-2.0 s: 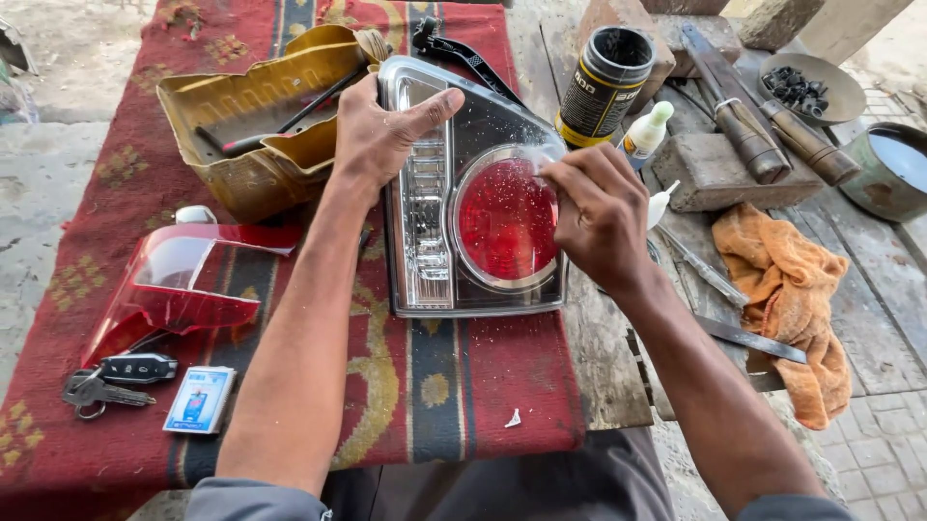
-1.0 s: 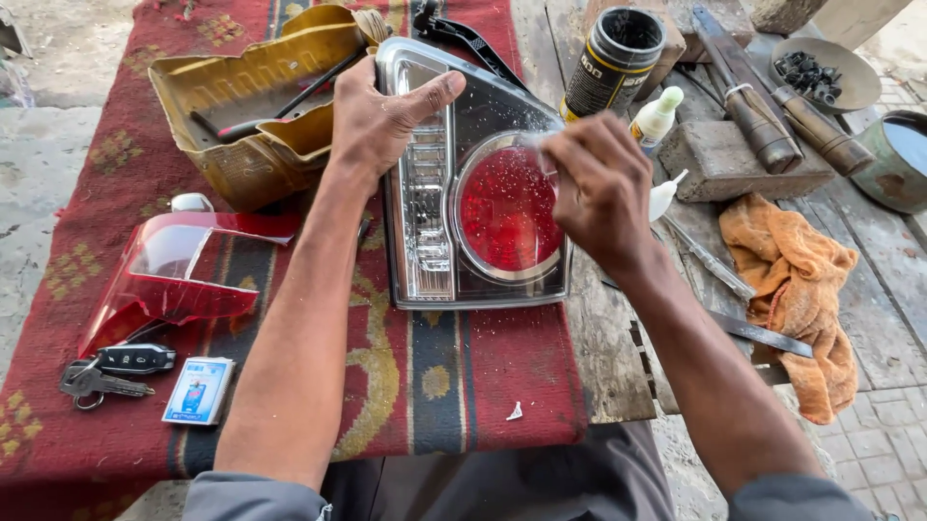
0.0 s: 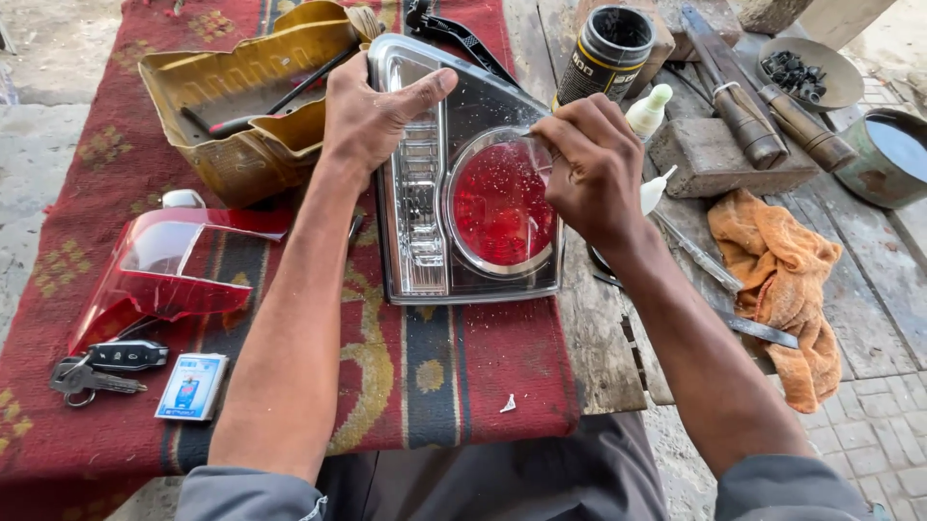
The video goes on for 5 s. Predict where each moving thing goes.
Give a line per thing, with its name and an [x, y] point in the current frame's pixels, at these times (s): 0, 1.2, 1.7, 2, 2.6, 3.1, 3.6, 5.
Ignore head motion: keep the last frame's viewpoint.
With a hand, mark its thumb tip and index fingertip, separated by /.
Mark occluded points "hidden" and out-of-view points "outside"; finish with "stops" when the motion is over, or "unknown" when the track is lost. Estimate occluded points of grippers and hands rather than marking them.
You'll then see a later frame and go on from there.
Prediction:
small metal scraper blade: [530, 132] [529, 158] [531, 157] [533, 158] [533, 138] [536, 144] [527, 155] [534, 148]
right hand: [552, 130]/[536, 129] [541, 159]/[534, 161] [552, 162]/[536, 156] [543, 159]/[537, 159] [536, 138]/[534, 141] [536, 149]/[538, 152] stops

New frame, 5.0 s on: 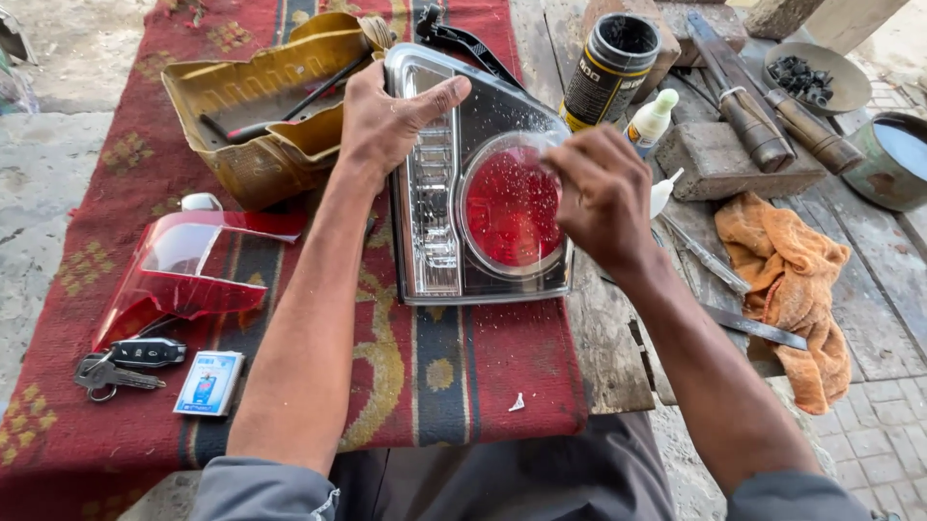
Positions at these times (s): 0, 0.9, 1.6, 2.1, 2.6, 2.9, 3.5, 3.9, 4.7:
small metal scraper blade: [545, 153] [540, 143] [543, 138] [540, 145] [583, 125] [579, 151] [591, 157] stops
left hand: [464, 90]/[434, 71] [463, 88]/[436, 77] [465, 91]/[437, 76] [463, 88]/[435, 77] [460, 88]/[432, 83] [460, 86]/[436, 78] [464, 75]/[403, 74] [512, 105]/[464, 30] [562, 167]/[566, 98]
right hand: [548, 157]/[544, 157] [562, 148]/[542, 147] [551, 138]/[551, 142] [549, 151]/[544, 153] [593, 123]/[586, 117] [579, 132]/[579, 119] [596, 136]/[599, 122] stops

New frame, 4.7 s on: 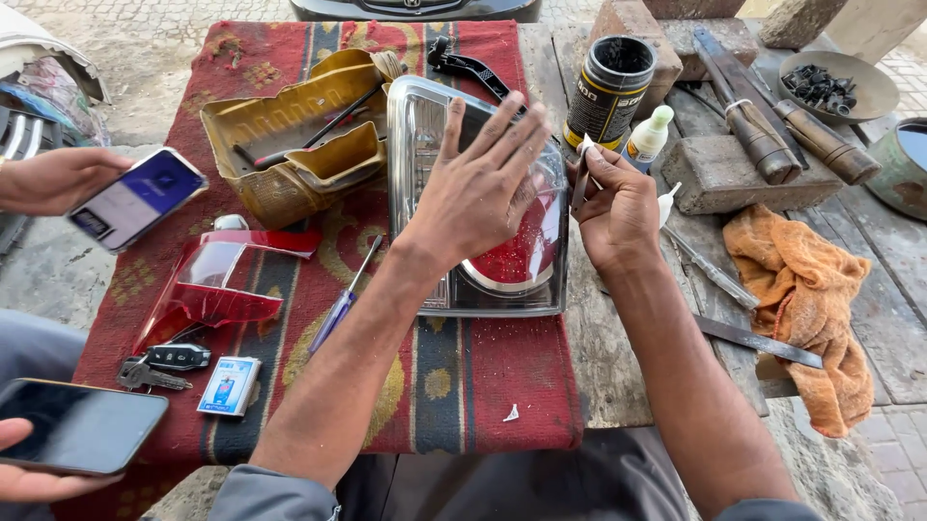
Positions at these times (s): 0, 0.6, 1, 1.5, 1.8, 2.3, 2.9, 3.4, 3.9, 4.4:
left hand: [547, 183]/[550, 119] [560, 205]/[561, 134] [504, 143]/[490, 102] [507, 141]/[499, 109] [509, 140]/[500, 106] [507, 139]/[497, 102] [510, 141]/[501, 110] stops
right hand: [588, 155]/[589, 141] [587, 155]/[588, 141] [607, 149]/[603, 154] [585, 156]/[585, 144] stops

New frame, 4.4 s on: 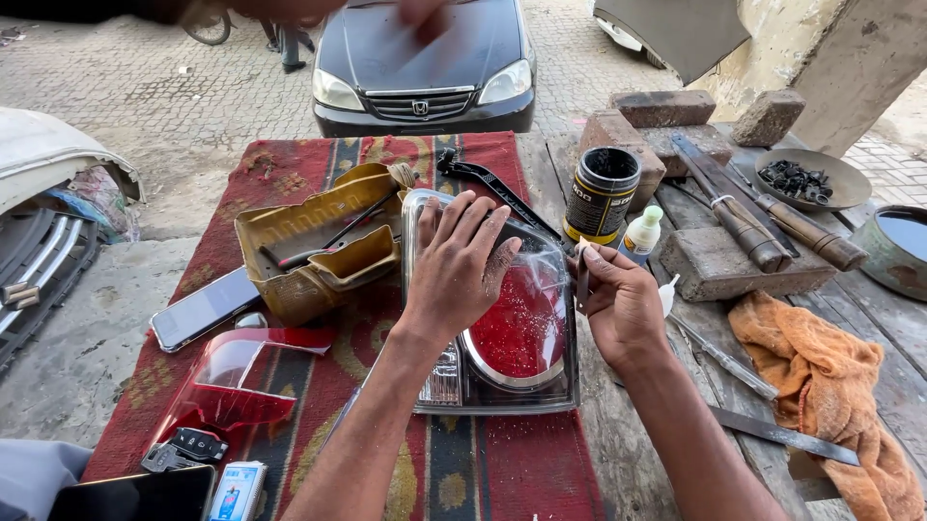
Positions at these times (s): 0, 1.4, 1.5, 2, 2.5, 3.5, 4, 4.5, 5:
small metal scraper blade: [582, 276] [565, 254] [566, 253] [559, 250] [553, 251] [517, 258] [532, 250] [528, 250] [518, 256]
left hand: [518, 243]/[509, 212] [513, 243]/[494, 214] stops
right hand: [590, 250]/[583, 245] [567, 252]/[568, 243] [568, 253]/[568, 244] [562, 254]/[559, 243] [555, 253]/[554, 242] [525, 265]/[523, 258] [542, 251]/[539, 246] [535, 255]/[533, 247] [525, 263]/[521, 257]

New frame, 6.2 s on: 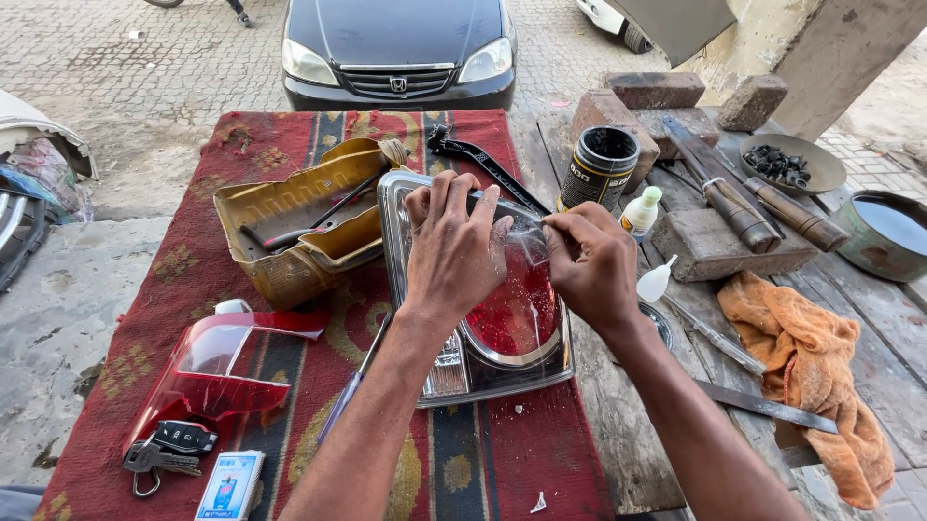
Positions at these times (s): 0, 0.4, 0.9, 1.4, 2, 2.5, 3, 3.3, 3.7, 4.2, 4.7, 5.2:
small metal scraper blade: [540, 223] [533, 229] [534, 220] [523, 231] [542, 223] [534, 227] [520, 238] [513, 240] [518, 237] [530, 233] [535, 221] [519, 230]
right hand: [547, 228]/[544, 223] [540, 232]/[535, 227] [546, 225]/[541, 221] [532, 235]/[525, 233] [552, 226]/[550, 220] [541, 234]/[538, 229] [525, 244]/[521, 241] [525, 241]/[519, 236] [526, 246]/[523, 240] [538, 238]/[535, 233] [545, 224]/[539, 223] [528, 233]/[522, 233]

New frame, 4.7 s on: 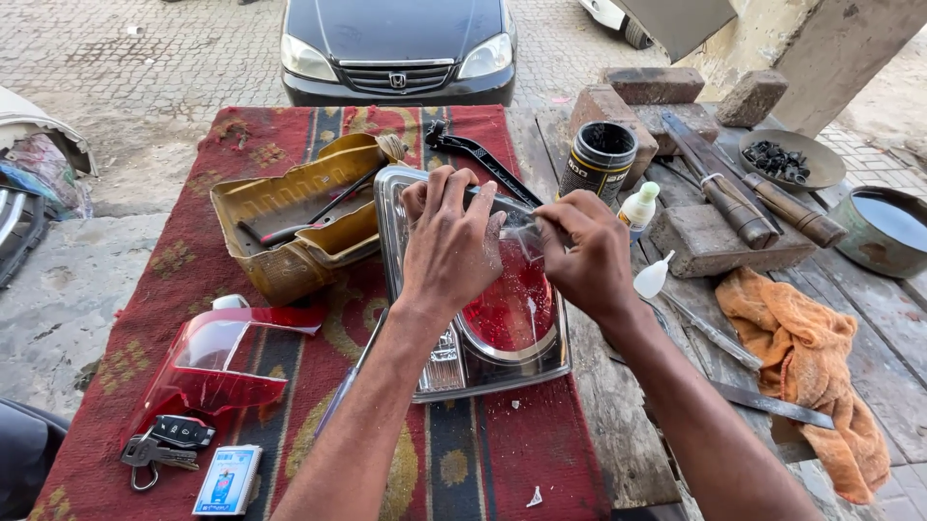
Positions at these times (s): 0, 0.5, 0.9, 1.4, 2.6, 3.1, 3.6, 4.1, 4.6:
small metal scraper blade: [532, 216] [515, 225] [526, 216] [525, 228] [543, 235] [563, 232] [528, 234] stops
right hand: [541, 219]/[535, 218] [525, 228]/[518, 228] [533, 220]/[528, 218] [528, 231]/[523, 229] [551, 235]/[546, 230] [570, 237]/[569, 231] [543, 233]/[534, 233] [539, 235]/[531, 241] [545, 239]/[537, 243]

